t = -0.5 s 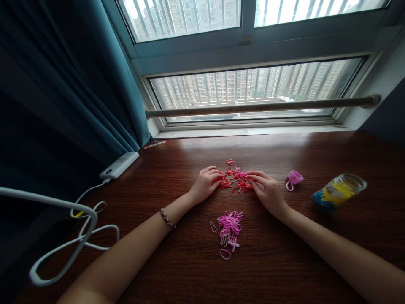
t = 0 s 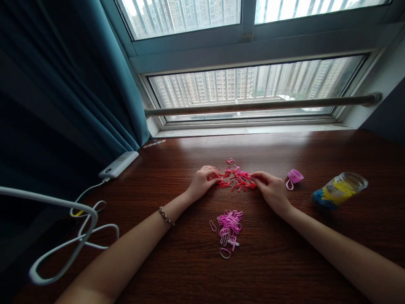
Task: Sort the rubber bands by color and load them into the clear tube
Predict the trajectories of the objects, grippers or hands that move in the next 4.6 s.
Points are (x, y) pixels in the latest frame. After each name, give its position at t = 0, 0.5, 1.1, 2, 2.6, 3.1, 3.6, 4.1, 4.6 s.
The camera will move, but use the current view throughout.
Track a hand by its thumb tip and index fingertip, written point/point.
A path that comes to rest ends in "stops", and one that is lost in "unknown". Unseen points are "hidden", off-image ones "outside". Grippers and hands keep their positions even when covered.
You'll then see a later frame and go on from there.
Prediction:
left hand: (221, 180)/(221, 179) (214, 172)/(214, 172) (219, 179)/(220, 179) (218, 175)/(218, 175) (217, 175)/(219, 172) (235, 208)/(238, 202) (225, 181)/(229, 170) (227, 185)/(232, 173) (229, 187)/(232, 170)
right hand: (254, 178)/(250, 176) (253, 178)/(250, 175) (253, 178)/(249, 177) (254, 177)/(251, 181) (246, 185)/(239, 181) (246, 184)/(237, 181) (249, 182)/(243, 180) (242, 194)/(235, 194) (253, 180)/(246, 177)

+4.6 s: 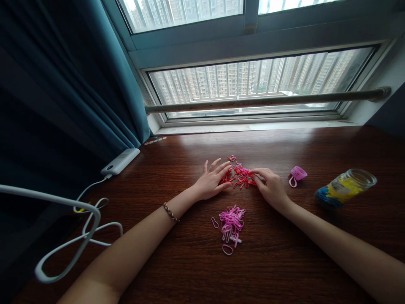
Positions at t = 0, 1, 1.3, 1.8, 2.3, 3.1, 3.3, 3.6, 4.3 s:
left hand: (231, 184)/(234, 166) (220, 171)/(220, 171) (218, 169)/(219, 168) (218, 169)/(218, 170) (237, 209)/(235, 208) (221, 171)/(228, 175) (219, 169)/(226, 174) (216, 166)/(222, 169) (218, 168)/(215, 165)
right hand: (255, 176)/(248, 174) (252, 179)/(244, 176) (253, 177)/(244, 174) (238, 210)/(233, 213) (251, 180)/(243, 174) (255, 175)/(249, 174) (258, 173)/(251, 172) (258, 177)/(250, 175) (249, 191)/(240, 190)

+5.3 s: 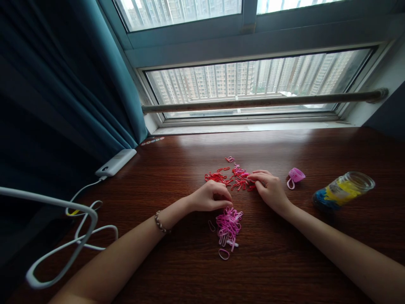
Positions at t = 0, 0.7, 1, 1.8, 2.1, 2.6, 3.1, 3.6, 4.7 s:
left hand: (232, 205)/(232, 205) (232, 193)/(240, 182) (226, 181)/(234, 179) (229, 196)/(231, 207) (232, 201)/(230, 214) (221, 179)/(224, 183) (213, 166)/(217, 163) (230, 161)/(234, 159) (224, 156)/(224, 160)
right hand: (257, 180)/(246, 178) (253, 177)/(251, 176) (252, 180)/(248, 180) (252, 180)/(244, 176) (254, 178)/(244, 176) (255, 175)/(250, 172) (257, 173)/(253, 172) (248, 180)/(242, 178) (241, 204)/(232, 200)

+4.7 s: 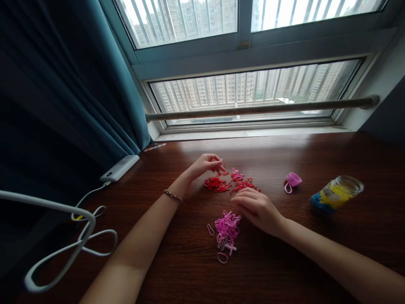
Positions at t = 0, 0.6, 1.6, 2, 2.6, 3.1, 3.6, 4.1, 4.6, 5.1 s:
light pink rubber band: (223, 164) (234, 210) (244, 228) stops
pink rubber band: hidden hidden (231, 165) (226, 169) (224, 169) (227, 202) hidden hidden hidden hidden
pile of red and pink rubber bands: (230, 182) (238, 180) (231, 183) (230, 183) (231, 182) (238, 182) (228, 183) (233, 183) (228, 182) (238, 182)
left hand: (223, 162)/(223, 165) (233, 213)/(238, 212) (229, 170)/(232, 169) (229, 170)/(227, 167) (224, 168)/(226, 167) (229, 205)/(233, 204) (230, 176)/(228, 174) (228, 173)/(226, 173) (228, 172)/(227, 171) (229, 224)/(231, 219)
right hand: (239, 208)/(230, 204) (248, 187)/(240, 182) (252, 183)/(244, 180) (251, 184)/(245, 182) (236, 210)/(232, 212) (247, 183)/(242, 180) (239, 187)/(234, 175) (249, 177)/(243, 173) (240, 195)/(232, 193) (245, 184)/(239, 176)

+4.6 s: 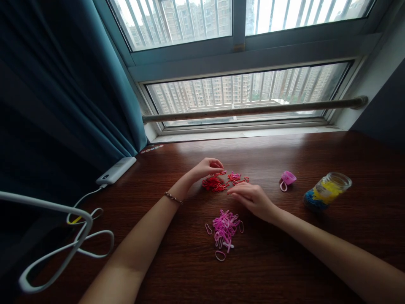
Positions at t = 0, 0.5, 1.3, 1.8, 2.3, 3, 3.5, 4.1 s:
pile of red and pink rubber bands: (225, 182) (235, 181) (234, 184) (232, 183) (231, 184) (231, 185) (227, 182) (232, 182)
left hand: (225, 172)/(224, 171) (225, 222)/(228, 218) (226, 175)/(234, 174) (229, 175)/(231, 176) (230, 176)/(236, 176) (230, 174)/(236, 170) (226, 168)/(226, 166) (221, 202)/(222, 204)
right hand: (236, 194)/(229, 193) (242, 183)/(235, 176) (247, 177)/(243, 178) (244, 185)/(239, 188) (243, 186)/(235, 184) (247, 179)/(239, 178) (233, 201)/(225, 205) (240, 190)/(235, 191)

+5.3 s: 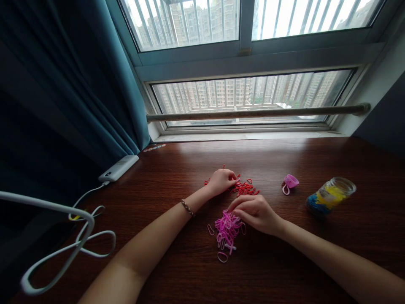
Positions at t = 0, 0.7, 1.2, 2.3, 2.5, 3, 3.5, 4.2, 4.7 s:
pink rubber band: hidden hidden (244, 183) (248, 182) (248, 183) (248, 182) (247, 182) (230, 207) hidden
pile of red and pink rubber bands: (240, 186) (228, 186) (228, 186) (239, 186) (239, 186) (239, 186) (239, 186) (239, 186) (227, 185)
left hand: (239, 180)/(237, 181) (233, 184)/(232, 187) (235, 180)/(236, 180) (224, 210)/(232, 209) (223, 213)/(228, 212) (226, 213)/(227, 213) (226, 214)/(228, 214) (227, 177)/(225, 176) (226, 174)/(224, 173)
right hand: (236, 211)/(231, 218) (244, 190)/(237, 188) (248, 185)/(242, 185) (250, 183)/(251, 178) (249, 183)/(250, 180) (251, 182)/(248, 180) (252, 182)/(249, 180) (236, 208)/(233, 209) (246, 189)/(241, 190)

